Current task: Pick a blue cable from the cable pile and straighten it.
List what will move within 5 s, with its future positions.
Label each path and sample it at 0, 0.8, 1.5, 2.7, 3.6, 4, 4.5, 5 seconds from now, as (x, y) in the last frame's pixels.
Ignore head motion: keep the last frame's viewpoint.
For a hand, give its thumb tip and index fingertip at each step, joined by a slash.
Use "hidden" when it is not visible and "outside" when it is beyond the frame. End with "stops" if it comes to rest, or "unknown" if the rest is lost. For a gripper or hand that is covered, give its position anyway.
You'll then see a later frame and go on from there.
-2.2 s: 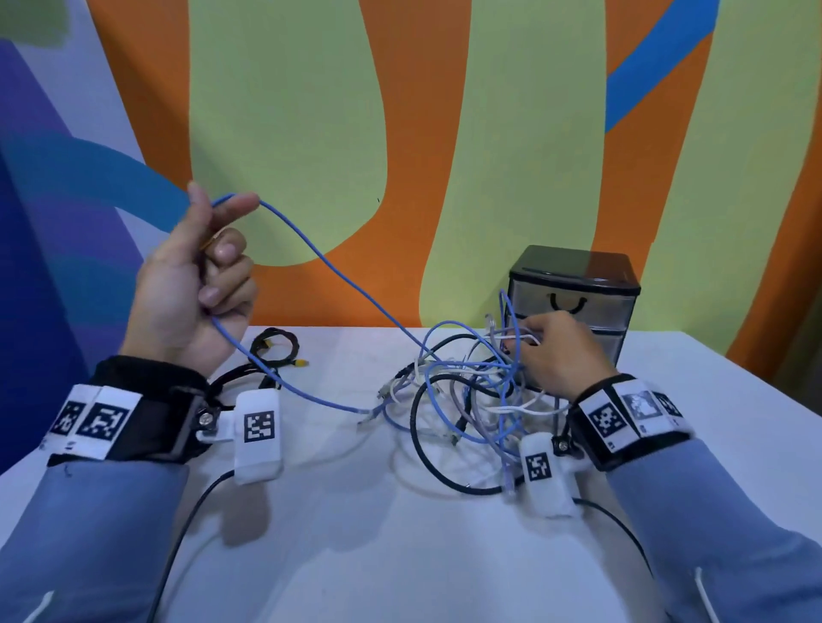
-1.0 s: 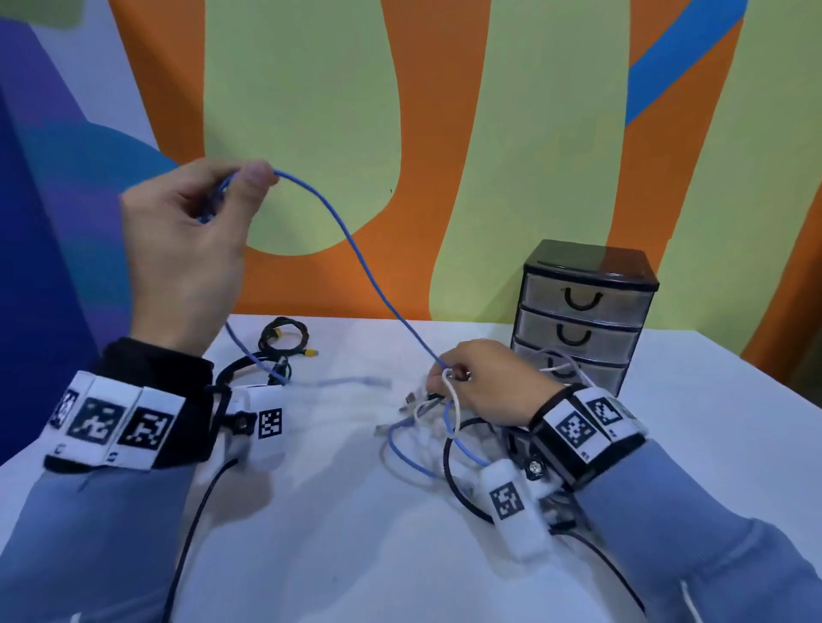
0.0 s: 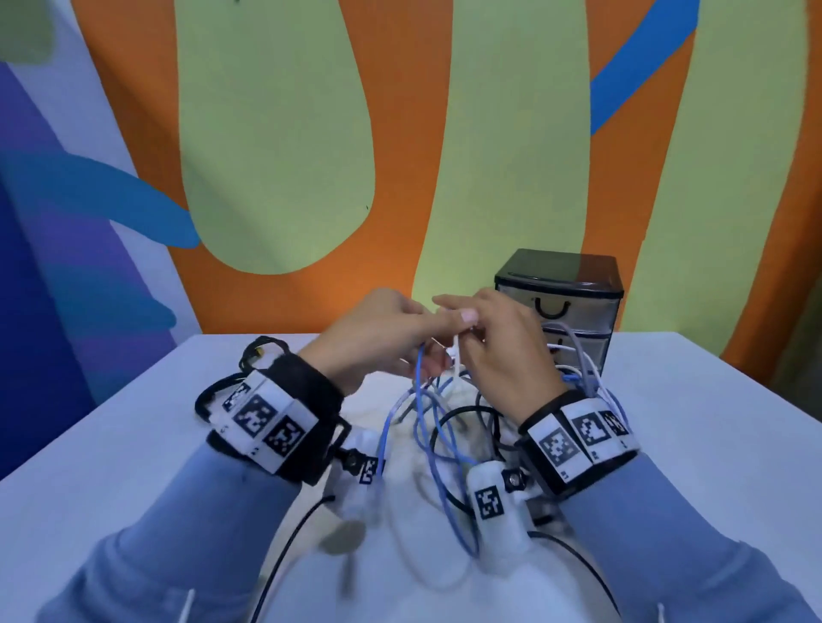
blue ethernet cable: (419, 379) (368, 257) (363, 306) (405, 315) (382, 355) (386, 342) (363, 264) (380, 230)
tangled pile of cables: (462, 424) (466, 408) (478, 374) (482, 380) (460, 403) (453, 416) (453, 416) (465, 397)
left hand: (472, 313)/(445, 348) (273, 198)/(310, 229) (270, 263)/(283, 282) (424, 360)/(406, 370) (364, 366)/(353, 328) (358, 329)/(340, 341) (272, 200)/(269, 219) (292, 275)/(294, 286)
right hand: (459, 321)/(435, 299) (452, 341)/(444, 361) (494, 286)/(490, 292) (507, 279)/(502, 275) (497, 405)/(472, 354) (509, 287)/(482, 262) (425, 369)/(432, 377) (479, 327)/(480, 335)

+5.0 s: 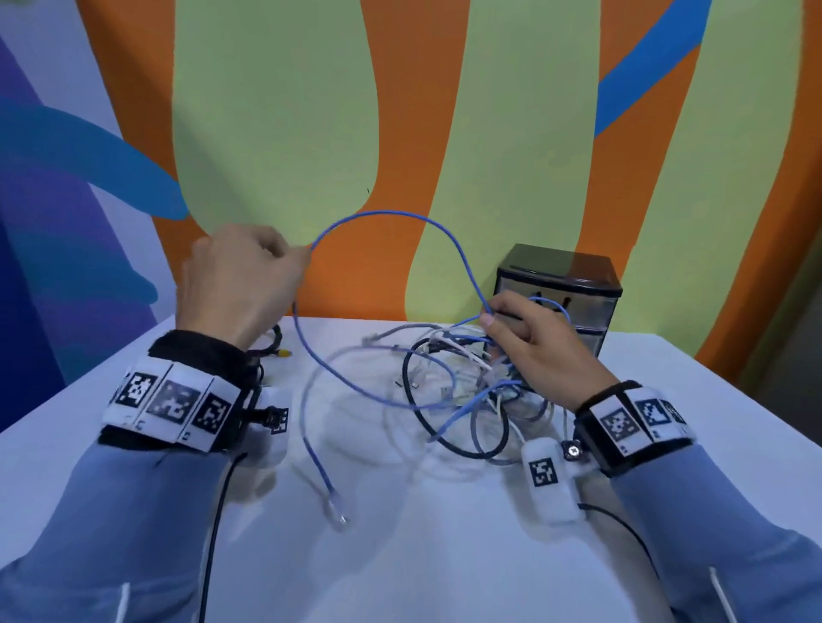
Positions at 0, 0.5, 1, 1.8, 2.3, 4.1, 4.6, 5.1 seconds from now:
blue ethernet cable: (392, 213) (449, 390) (405, 399) (419, 295) (424, 312) (341, 216) (448, 241) (335, 194)
tangled pile of cables: (469, 385) (454, 422) (455, 419) (443, 352) (455, 350) (484, 368) (461, 400) (484, 392)
left hand: (299, 253)/(298, 265) (482, 341)/(459, 330) (410, 374)/(410, 379) (392, 245)/(398, 251) (408, 261)/(415, 272) (181, 141)/(196, 171) (358, 168)/(363, 183) (165, 154)/(186, 189)
right hand: (483, 317)/(483, 325) (447, 357)/(442, 360) (446, 341)/(450, 371) (448, 388)/(474, 370) (479, 354)/(460, 287) (522, 336)/(512, 336) (389, 332)/(381, 320) (469, 298)/(462, 336)

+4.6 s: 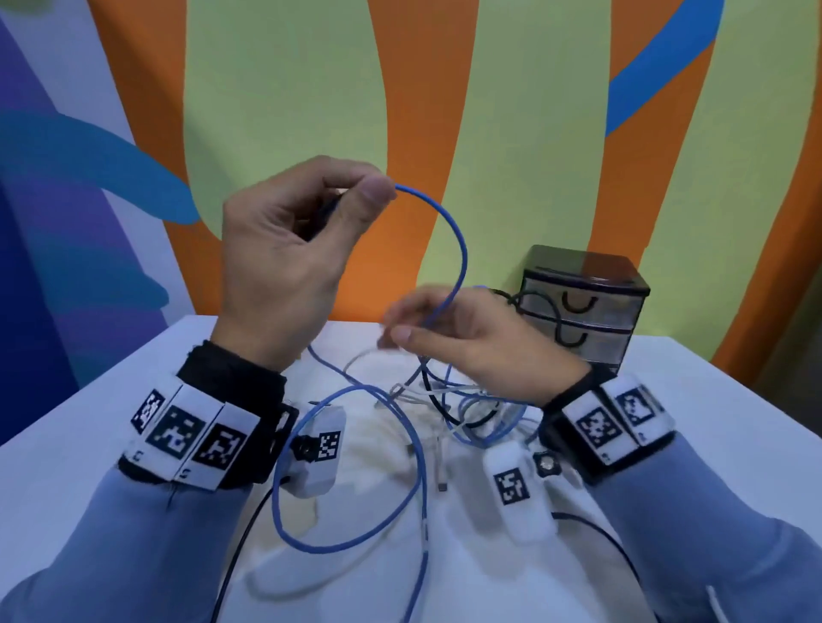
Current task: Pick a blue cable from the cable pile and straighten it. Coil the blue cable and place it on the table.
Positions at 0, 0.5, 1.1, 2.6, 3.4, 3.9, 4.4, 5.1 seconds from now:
blue ethernet cable: (460, 244) (346, 198) (439, 304) (372, 182) (413, 253) (416, 252) (489, 309) (386, 225)
tangled pile of cables: (473, 405) (496, 397) (489, 405) (477, 379) (467, 412) stops
left hand: (370, 171)/(374, 186) (177, 159)/(198, 194) (487, 313)/(461, 282) (278, 160)/(296, 193) (400, 245)/(402, 243) (386, 290)/(402, 289) (463, 350)/(446, 377) (323, 188)/(317, 210)
right hand: (400, 336)/(391, 324) (480, 301)/(473, 340) (457, 315)/(457, 329) (505, 319)/(495, 281) (418, 252)/(418, 293) (524, 199)/(479, 185) (541, 214)/(510, 189) (458, 275)/(414, 282)

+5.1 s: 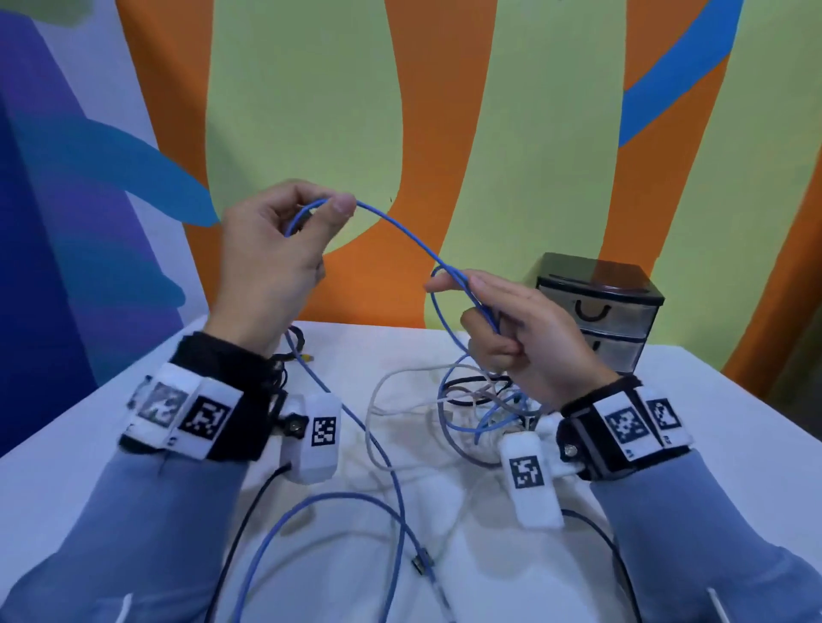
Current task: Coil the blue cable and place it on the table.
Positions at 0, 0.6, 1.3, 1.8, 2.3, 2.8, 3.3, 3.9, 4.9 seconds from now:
blue ethernet cable: (405, 231) (510, 310) (427, 289) (505, 293) (469, 298) (442, 294) (521, 287) (484, 298) (467, 309)
left hand: (345, 195)/(338, 216) (488, 353)/(483, 359) (385, 229)/(367, 241) (489, 344)/(493, 327) (448, 293)/(456, 245) (365, 247)/(361, 264) (456, 331)/(435, 348) (426, 323)/(425, 304) (432, 315)/(447, 275)
right hand: (474, 281)/(431, 288) (536, 253)/(525, 234) (456, 303)/(444, 325) (543, 245)/(505, 230) (496, 267)/(473, 247) (477, 280)/(481, 305) (558, 244)/(519, 227) (474, 296)/(450, 289) (491, 268)/(515, 303)

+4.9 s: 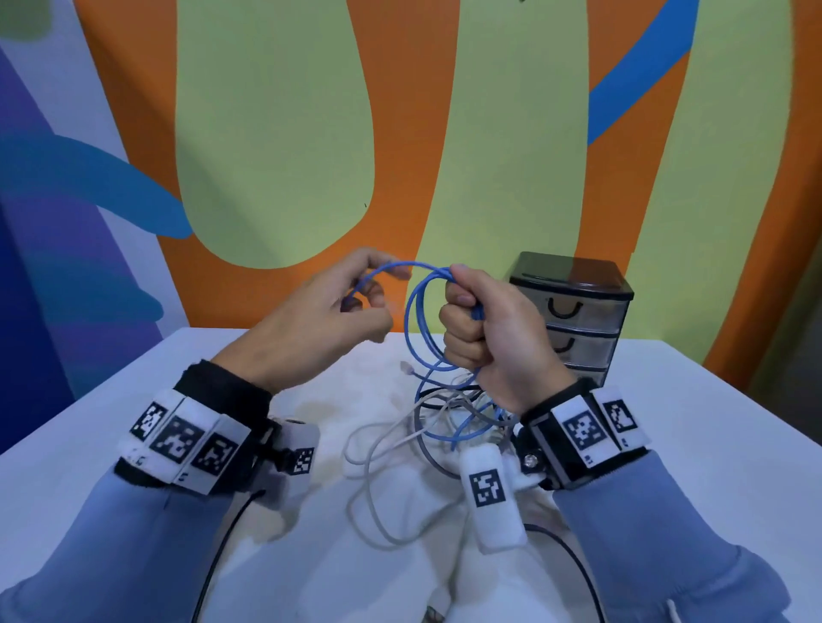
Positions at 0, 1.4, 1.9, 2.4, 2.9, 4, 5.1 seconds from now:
blue ethernet cable: (430, 312) (410, 311) (420, 308) (426, 315) (413, 313) (439, 309) (463, 291)
left hand: (393, 320)/(409, 279) (375, 306)/(363, 308) (406, 296)/(378, 303) (428, 297)/(384, 322) (376, 286)/(394, 282) (422, 285)/(427, 281) (375, 292)/(373, 296)
right hand: (453, 270)/(477, 304) (423, 270)/(427, 320) (441, 267)/(436, 310) (453, 267)/(476, 307) (453, 259)/(469, 303) (482, 257)/(455, 316) (520, 244)/(490, 298)

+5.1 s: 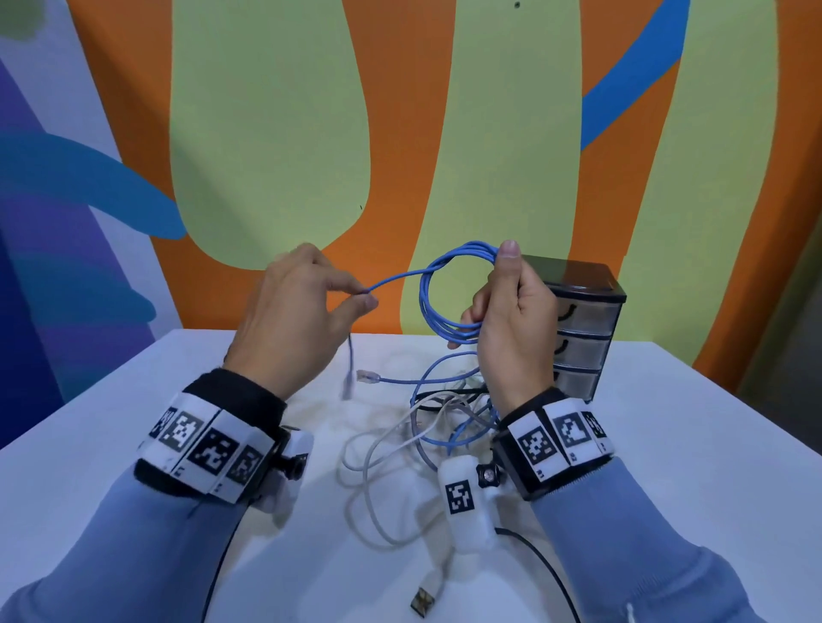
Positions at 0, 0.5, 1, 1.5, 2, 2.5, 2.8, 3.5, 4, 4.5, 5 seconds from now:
blue ethernet cable: (459, 293) (423, 306) (452, 305) (419, 315) (438, 312) (438, 317) (461, 322) (465, 308) (443, 303) (436, 289) (407, 293)
left hand: (371, 294)/(370, 298) (426, 327)/(418, 312) (431, 328)/(426, 255) (439, 344)/(435, 354) (429, 302)/(428, 312) (358, 243)/(372, 250) (394, 276)/(406, 287) (457, 312)/(464, 321) (462, 330)/(454, 336) (443, 310)/(426, 340) (377, 239)/(381, 272)
right hand: (516, 246)/(486, 300) (473, 261)/(443, 312) (493, 248)/(493, 314) (447, 267)/(448, 331) (479, 283)/(450, 316) (471, 299)/(460, 327) (494, 290)/(495, 303) (477, 267)/(446, 273) (452, 274)/(423, 271) (445, 272)/(402, 280) (443, 270)/(415, 301)

